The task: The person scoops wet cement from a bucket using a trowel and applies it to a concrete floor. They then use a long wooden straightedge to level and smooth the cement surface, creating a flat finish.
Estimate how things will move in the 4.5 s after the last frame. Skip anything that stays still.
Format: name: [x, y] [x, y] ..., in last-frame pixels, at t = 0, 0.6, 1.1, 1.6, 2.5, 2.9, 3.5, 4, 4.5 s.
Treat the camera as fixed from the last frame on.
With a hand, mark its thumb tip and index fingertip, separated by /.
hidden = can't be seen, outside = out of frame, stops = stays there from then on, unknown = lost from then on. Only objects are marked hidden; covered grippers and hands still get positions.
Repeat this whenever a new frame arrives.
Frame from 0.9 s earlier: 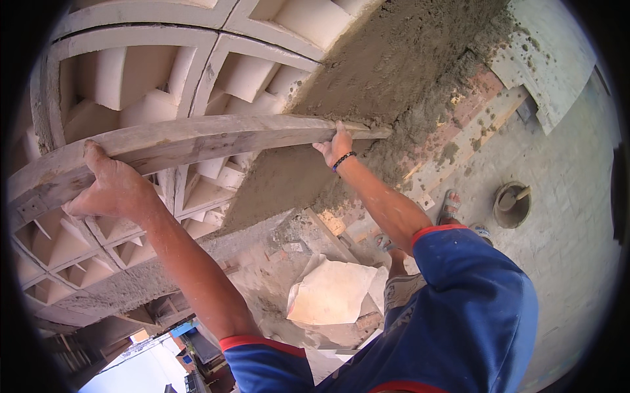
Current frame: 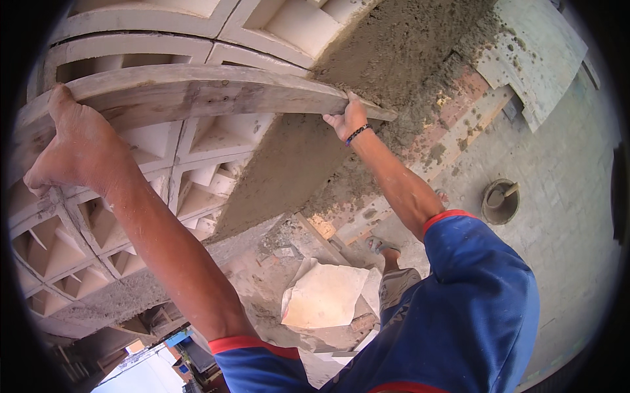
long wooden straightedge: [212, 90] [231, 47] [301, 7] [253, 79] [192, 307] [179, 313] [183, 279] [198, 306] [226, 298]
left hand: [74, 84]/[47, 152] [99, 17]/[49, 91] unknown
right hand: [346, 91]/[340, 96] [364, 73]/[360, 80] [400, 46]/[390, 51] [369, 125]/[351, 123] [408, 225]/[416, 234] [426, 231]/[427, 225] [486, 160]/[488, 155] [231, 375]/[210, 366] [177, 321]/[168, 310]

